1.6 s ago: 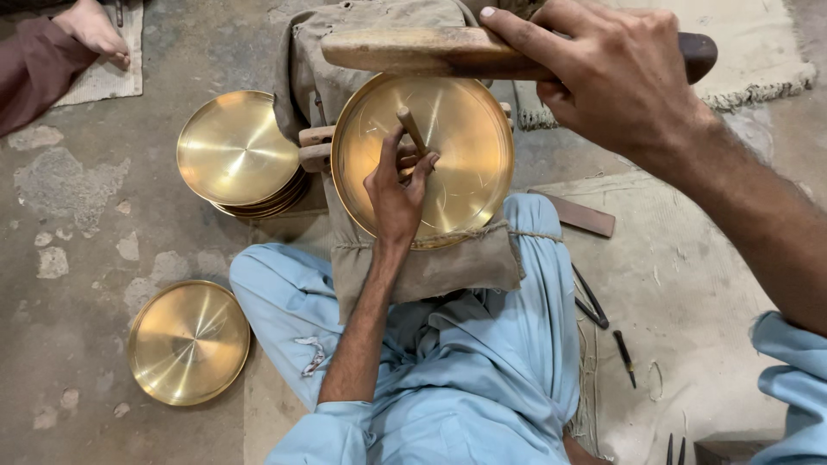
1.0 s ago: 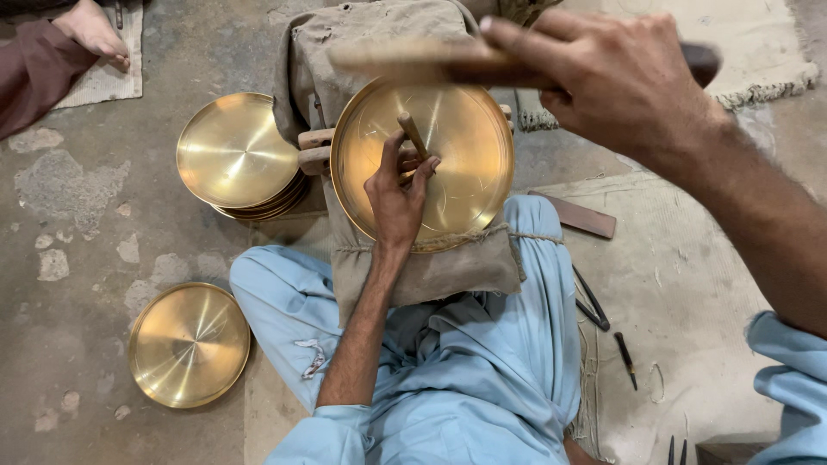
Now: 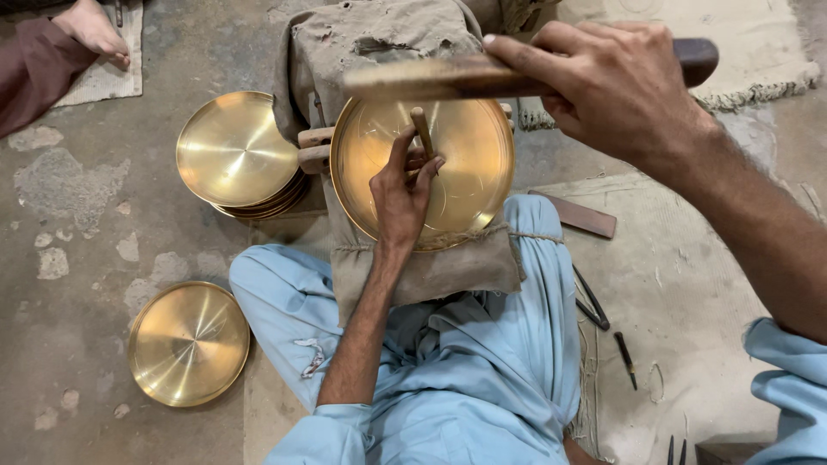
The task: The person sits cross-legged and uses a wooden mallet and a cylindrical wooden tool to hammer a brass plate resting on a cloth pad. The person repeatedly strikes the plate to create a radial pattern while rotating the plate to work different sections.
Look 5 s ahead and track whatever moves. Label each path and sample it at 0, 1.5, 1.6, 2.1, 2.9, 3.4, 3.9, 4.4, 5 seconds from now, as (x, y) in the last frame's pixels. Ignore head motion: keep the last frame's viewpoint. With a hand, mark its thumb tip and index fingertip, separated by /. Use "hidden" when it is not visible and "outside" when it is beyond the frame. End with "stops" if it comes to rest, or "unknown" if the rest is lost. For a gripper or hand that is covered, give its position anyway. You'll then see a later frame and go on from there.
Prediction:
long wooden mallet stick: (530, 74) (515, 66) (504, 60) (524, 54) (519, 62) (542, 85) (559, 96) (556, 109) (557, 111)
small cylindrical engraving chisel: (424, 133) (431, 135) (431, 136) (434, 138) (437, 140) (440, 140) (445, 142) (447, 146) (448, 150)
left hand: (439, 160)/(417, 124) (443, 164)/(423, 128) (444, 165)/(424, 128) (443, 168)/(425, 130) (445, 169)/(431, 131) (449, 172)/(435, 131) (450, 173)/(439, 130) (449, 177)/(442, 134) (450, 180)/(445, 140)
right hand: (542, 81)/(494, 43) (541, 84)/(504, 39) (545, 93)/(509, 40) (552, 92)/(519, 30) (565, 94)/(532, 44) (562, 99)/(529, 54) (567, 105)/(536, 67) (576, 117)/(543, 71) (577, 121)/(541, 82)

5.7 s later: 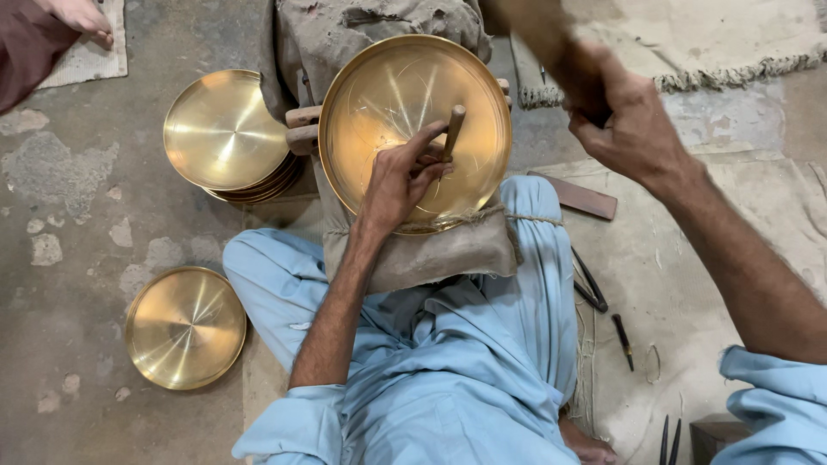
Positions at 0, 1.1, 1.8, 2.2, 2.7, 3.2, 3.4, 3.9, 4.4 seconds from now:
long wooden mallet stick: (569, 62) (576, 74) (567, 124) (598, 73) (586, 112) (573, 136) (567, 146) (566, 153) (607, 115)
small cylindrical engraving chisel: (452, 136) (460, 143) (464, 149) (469, 151) (471, 153) (473, 157) (473, 161) (475, 164) (476, 168)
left hand: (449, 167)/(446, 121) (449, 174)/(455, 128) (452, 177)/(460, 134) (455, 183)/(466, 137) (452, 187)/(468, 141) (450, 190)/(471, 143) (451, 191)/(473, 147) (450, 194)/(475, 152) (453, 195)/(475, 153)
right hand: (576, 105)/(566, 59) (588, 118)/(582, 71) (583, 131)/(573, 102) (588, 136)/(585, 97) (592, 143)/(592, 108) (590, 146)/(587, 119) (589, 159)/(577, 128) (585, 169)/(583, 152) (583, 171)/(588, 139)

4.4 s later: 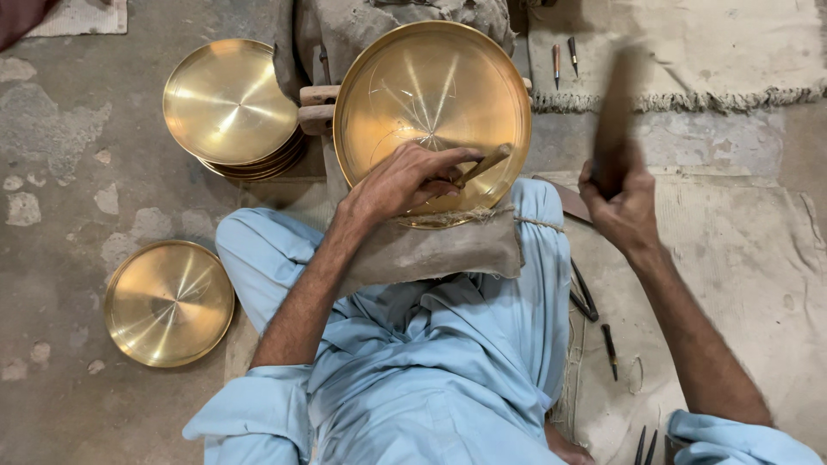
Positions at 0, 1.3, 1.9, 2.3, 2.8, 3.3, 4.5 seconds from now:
long wooden mallet stick: (615, 127) (607, 152) (569, 188) (573, 197) (502, 317) (589, 273) (603, 171)
small cylindrical engraving chisel: (482, 167) (478, 177) (474, 179) (424, 133) (306, 199) (335, 183) (417, 76)
left hand: (455, 192)/(482, 152) (446, 202)/(474, 161) (445, 202)/(474, 163) (421, 166)/(430, 121) (326, 187)/(324, 202) (354, 175)/(347, 183) (432, 117)/(424, 59)
right hand: (586, 180)/(595, 149) (585, 198)/(590, 170) (585, 204)/(584, 184) (582, 226)/(575, 200) (543, 325)/(506, 298) (523, 285)/(542, 271) (561, 239)/(590, 216)

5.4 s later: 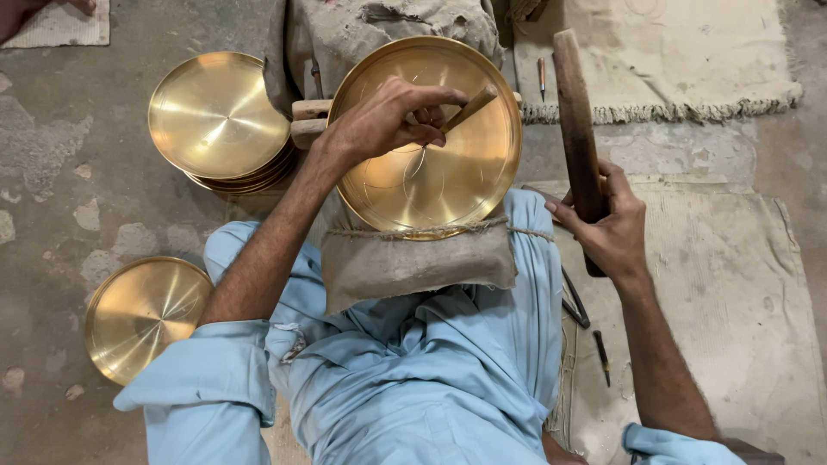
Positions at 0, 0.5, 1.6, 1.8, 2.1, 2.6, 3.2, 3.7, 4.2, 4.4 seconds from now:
long wooden mallet stick: (580, 152) (562, 149) (587, 123) (567, 137) (580, 123) (572, 121) (600, 91) (573, 110) (566, 118) (588, 81)
small cylindrical engraving chisel: (467, 111) (465, 120) (468, 118) (468, 117) (464, 115) (463, 115) (459, 114) (455, 114) (450, 116) (447, 114)
left hand: (440, 136)/(465, 99) (441, 141)/(468, 105) (443, 144)/(468, 105) (441, 147)/(467, 106) (439, 144)/(462, 102) (439, 147)/(460, 102) (437, 146)/(454, 101) (434, 148)/(451, 101) (433, 146)/(447, 105) (429, 149)/(440, 103)
right hand: (552, 204)/(580, 165) (582, 191)/(589, 129) (589, 173)/(618, 117) (589, 178)/(595, 121) (598, 169)/(610, 113) (599, 165)/(594, 100) (599, 145)/(630, 90) (595, 143)/(595, 83) (593, 151)/(575, 92) (584, 137)/(615, 66)

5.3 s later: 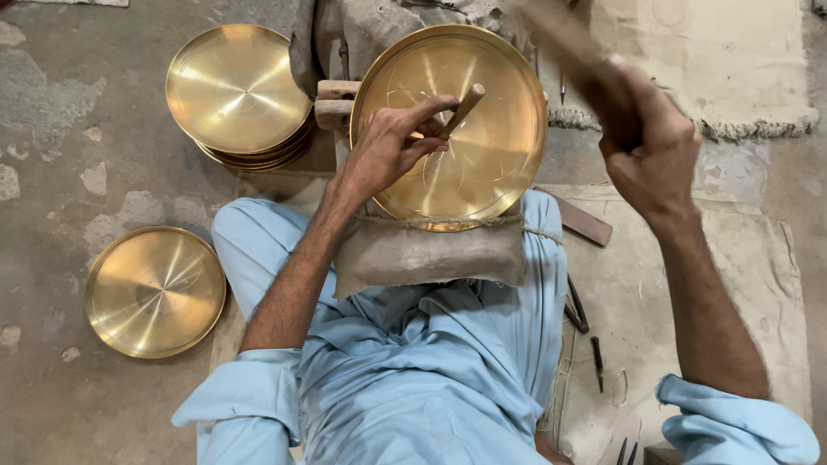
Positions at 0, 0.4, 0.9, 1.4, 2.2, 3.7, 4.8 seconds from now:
long wooden mallet stick: (600, 84) (597, 100) (621, 69) (584, 84) (605, 63) (584, 65) (594, 50)
small cylindrical engraving chisel: (461, 112) (458, 110) (456, 110) (449, 111) (445, 111) (442, 114) (443, 118)
right hand: (618, 123)/(624, 66) (599, 145)/(594, 77) (608, 112)/(625, 56) (608, 117)/(602, 58) (602, 107)/(612, 32) (611, 94)/(602, 41) (629, 88)/(613, 21)

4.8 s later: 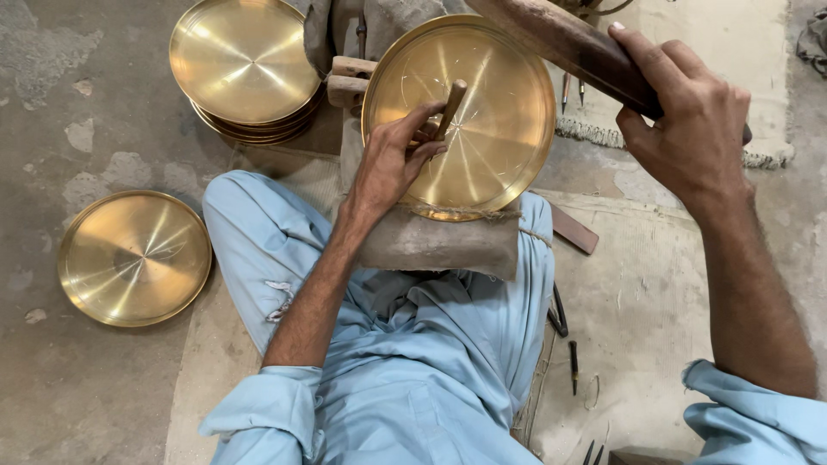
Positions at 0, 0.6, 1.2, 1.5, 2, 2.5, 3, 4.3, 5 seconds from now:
long wooden mallet stick: (601, 62) (585, 76) (599, 57) (603, 59) (579, 81) (590, 89) (571, 79) (570, 81) (569, 74)
small cylindrical engraving chisel: (448, 112) (443, 116) (440, 117) (439, 119) (436, 121) (433, 125) (430, 129) (428, 138) (422, 144)
left hand: (447, 147)/(448, 100) (444, 150)/(441, 104) (443, 150)/(437, 108) (439, 151)/(433, 109) (439, 154)/(432, 112) (438, 156)/(429, 117) (439, 159)/(427, 121) (438, 167)/(420, 128) (438, 169)/(420, 141)
right hand: (629, 103)/(622, 36) (610, 101)/(597, 49) (603, 95)/(598, 38) (602, 91)/(606, 30) (604, 103)/(582, 51) (608, 102)/(567, 57) (593, 106)/(566, 50) (592, 111)/(553, 50) (581, 83)/(539, 48)

